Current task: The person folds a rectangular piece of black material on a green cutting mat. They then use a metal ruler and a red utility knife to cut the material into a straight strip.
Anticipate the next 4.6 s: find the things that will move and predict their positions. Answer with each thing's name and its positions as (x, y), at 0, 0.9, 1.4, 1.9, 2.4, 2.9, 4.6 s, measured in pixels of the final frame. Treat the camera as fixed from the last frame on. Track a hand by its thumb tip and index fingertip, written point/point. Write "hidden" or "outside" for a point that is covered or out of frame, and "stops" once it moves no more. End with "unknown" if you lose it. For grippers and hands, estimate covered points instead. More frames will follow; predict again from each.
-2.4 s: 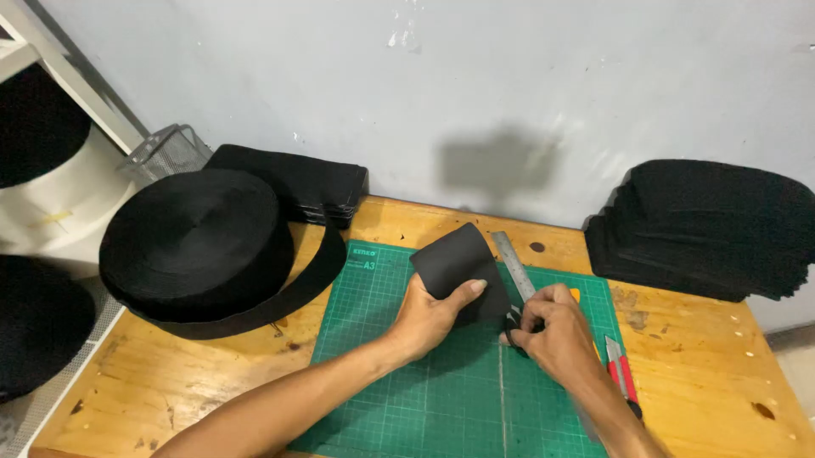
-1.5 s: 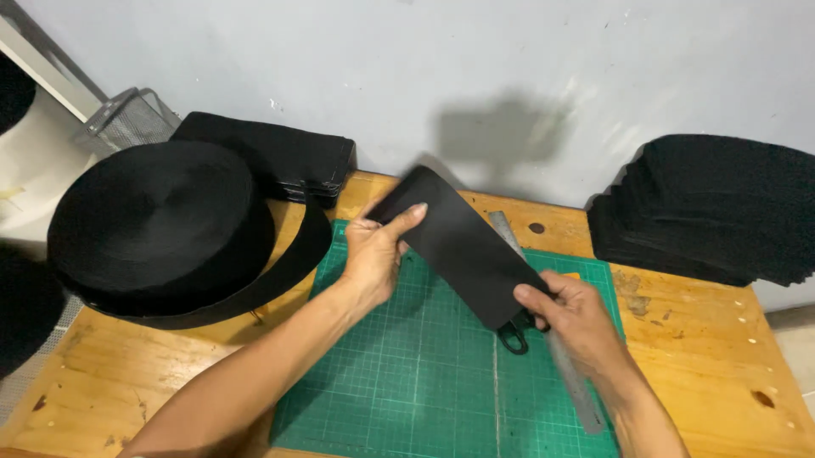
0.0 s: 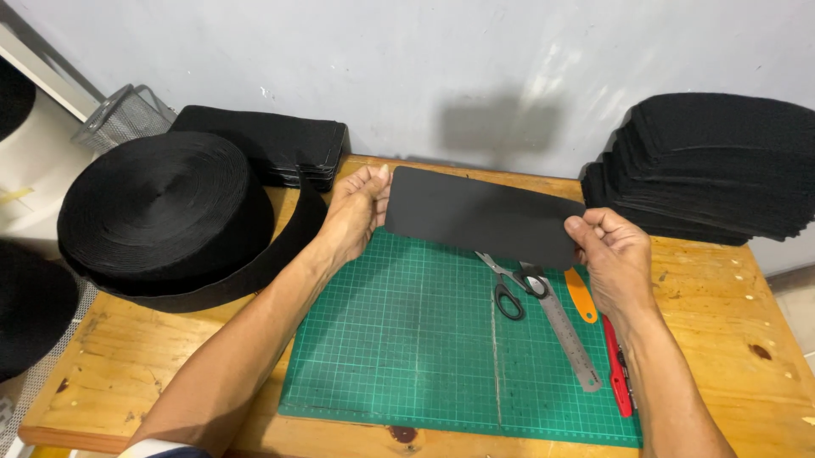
black fabric piece with rounded corners: (484, 218) (481, 217) (502, 186) (497, 195) (501, 196) (524, 198) (724, 122)
left hand: (385, 171)/(392, 182) (403, 184)/(402, 182) (413, 198)/(424, 190) (415, 186)/(380, 136) (409, 185)/(393, 147) (430, 193)/(426, 172) (663, 109)/(639, 112)
right hand: (571, 223)/(574, 224) (565, 225)/(567, 216) (594, 215)/(595, 206) (581, 219)/(615, 189) (586, 218)/(617, 191) (623, 204)/(651, 187) (810, 108)/(798, 119)

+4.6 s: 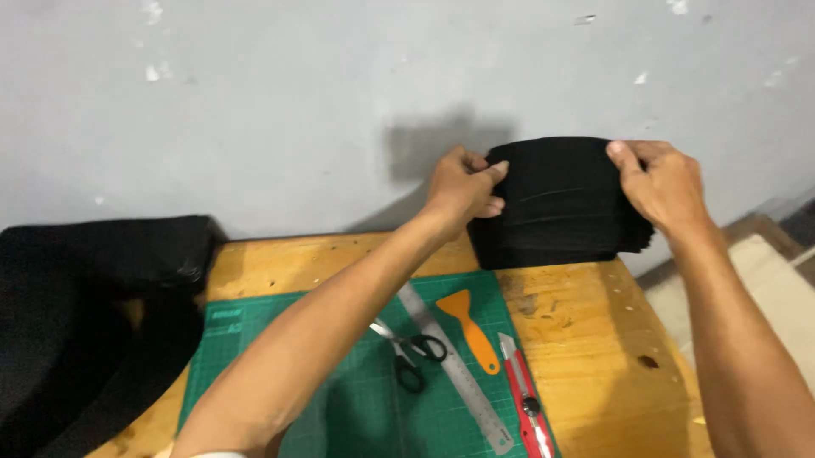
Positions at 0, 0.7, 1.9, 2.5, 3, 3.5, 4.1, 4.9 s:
black rectangular fabric strip: (143, 388) (143, 388) (180, 444) outside outside outside outside outside
large roll of black material: (51, 356) (51, 356) (51, 356) (28, 366) (34, 371) (50, 358) (56, 355) (44, 370)
left hand: (504, 165)/(486, 169) (281, 290)/(266, 275) outside/(242, 413) (173, 366)/(138, 415) outside/(26, 456) outside/(11, 447) (89, 453)/(25, 444) outside/(46, 425)
right hand: (622, 144)/(620, 151) (504, 313)/(517, 288) (304, 405)/(295, 373) outside outside outside outside outside

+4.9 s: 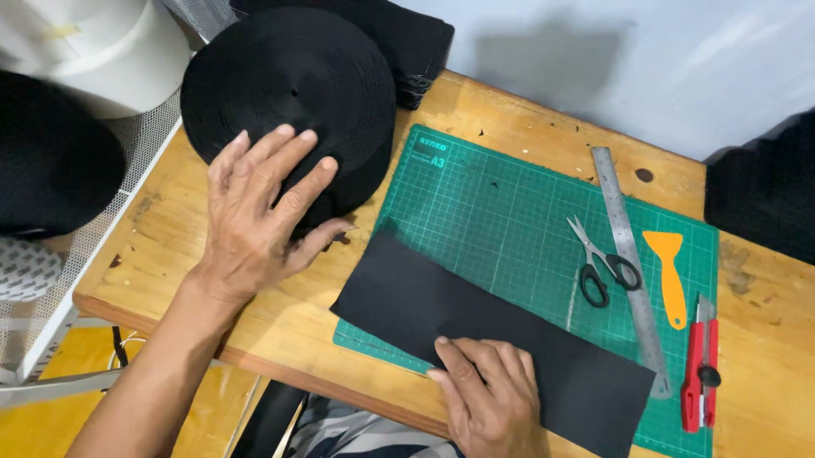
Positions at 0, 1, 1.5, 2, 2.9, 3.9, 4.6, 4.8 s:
black rectangular fabric strip: (490, 341) (483, 338) (523, 330) (519, 330) (519, 330) (540, 304) (557, 310) (558, 311)
large roll of black material: (289, 112) (302, 153) stops
black-handled scissors: (599, 261) (599, 261) (599, 261) (599, 261) (609, 255) (621, 238) stops
metal ruler: (629, 265) (629, 265) (644, 254) (641, 248) (665, 242) (662, 235) (670, 234) (673, 233)
red utility knife: (702, 364) (702, 364) (702, 364) (725, 339) (798, 305) stops
left hand: (353, 219)/(333, 162) (407, 283)/(396, 215) (501, 329)/(519, 268) (564, 396)/(578, 323) (561, 386)/(577, 314) (584, 363)/(602, 300) (604, 370)/(626, 304) (606, 369)/(628, 306)
right hand: (435, 369)/(439, 340) (643, 391)/(663, 366) (671, 352)/(662, 334) (670, 346)/(657, 324) (621, 291)/(605, 274) (700, 320)/(678, 309) (689, 343)/(704, 332) (698, 342)/(703, 332)

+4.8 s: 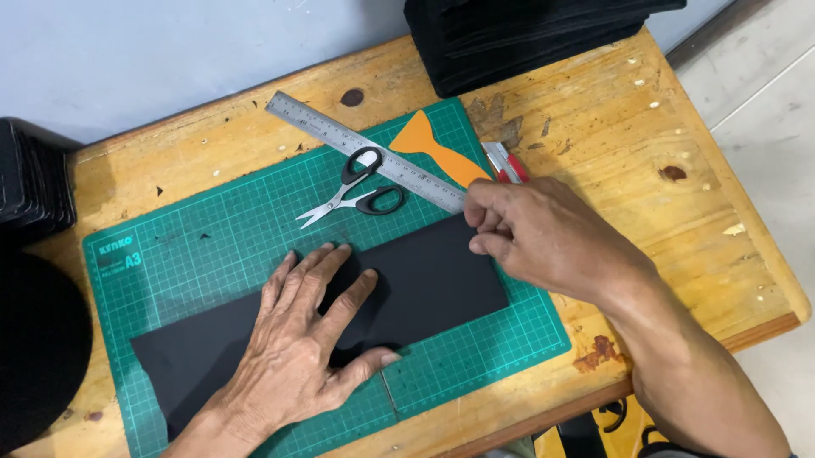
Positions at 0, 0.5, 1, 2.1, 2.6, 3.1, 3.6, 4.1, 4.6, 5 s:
red utility knife: (508, 167) (508, 167) (508, 167) (508, 167) (508, 167) (508, 167) (508, 167) (508, 167) (508, 167) (516, 138)
left hand: (390, 354)/(374, 273) (392, 352)/(375, 272) (403, 348)/(391, 269) (432, 342)/(424, 259) (432, 345)/(426, 262) (454, 328)/(459, 267) (460, 331)/(465, 256) stops
right hand: (475, 246)/(472, 233) (472, 237)/(474, 219) (467, 237)/(464, 217) (478, 234)/(481, 228) (482, 227)/(464, 214) (481, 219)/(465, 213) (477, 249)/(471, 220) (483, 247)/(462, 224) (485, 220)/(472, 209) (485, 203)/(485, 196)

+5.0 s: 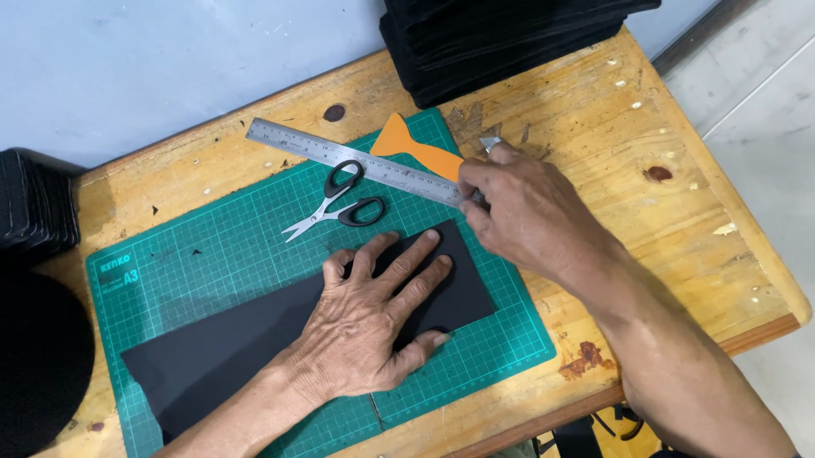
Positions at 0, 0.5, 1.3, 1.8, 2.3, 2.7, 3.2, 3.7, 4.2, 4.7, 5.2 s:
red utility knife: (492, 144) (517, 171) stops
left hand: (443, 339)/(446, 263) (442, 338)/(447, 261) (444, 337)/(448, 260) (445, 337)/(448, 260) (389, 351)/(380, 268) (257, 342)/(243, 284) (264, 362)/(232, 294) (262, 365)/(231, 295) (265, 364)/(231, 297) (266, 366)/(236, 297) (294, 353)/(287, 282)
right hand: (466, 209)/(467, 202) (460, 273)/(441, 244) (470, 282)/(445, 242) (469, 283)/(449, 243) (479, 303)/(449, 241) (483, 306)/(453, 241) (489, 300)/(459, 234) (488, 297)/(459, 229) (494, 294)/(466, 225) (475, 301)/(446, 242) (473, 304)/(443, 242)

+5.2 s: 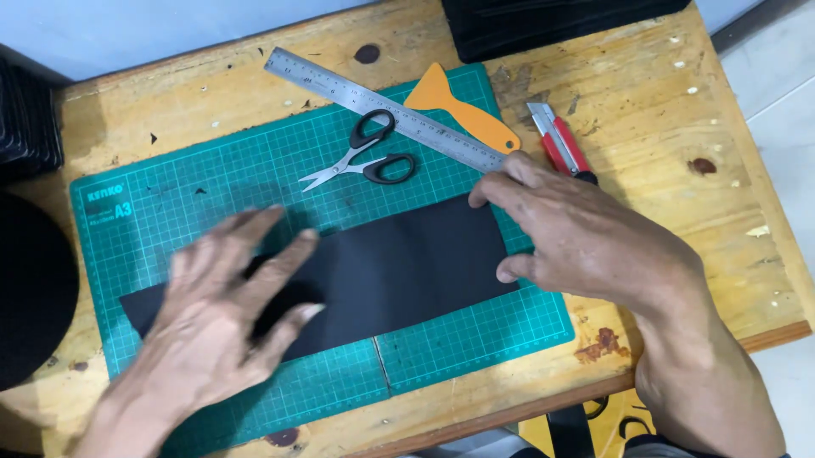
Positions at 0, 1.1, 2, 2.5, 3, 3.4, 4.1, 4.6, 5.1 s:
left hand: (311, 312)/(310, 235) (406, 319)/(424, 247) (409, 317)/(429, 244) (410, 320)/(429, 244) (408, 320)/(428, 245) (407, 319)/(427, 245) (287, 330)/(290, 261) (267, 332)/(263, 262) (275, 326)/(305, 285)
right hand: (502, 279)/(477, 212) (503, 279)/(466, 191) (498, 263)/(465, 153) (498, 265)/(469, 195) (497, 263)/(467, 193) (496, 266)/(467, 189) (506, 257)/(475, 191) (502, 261)/(474, 193) (496, 264)/(467, 176)

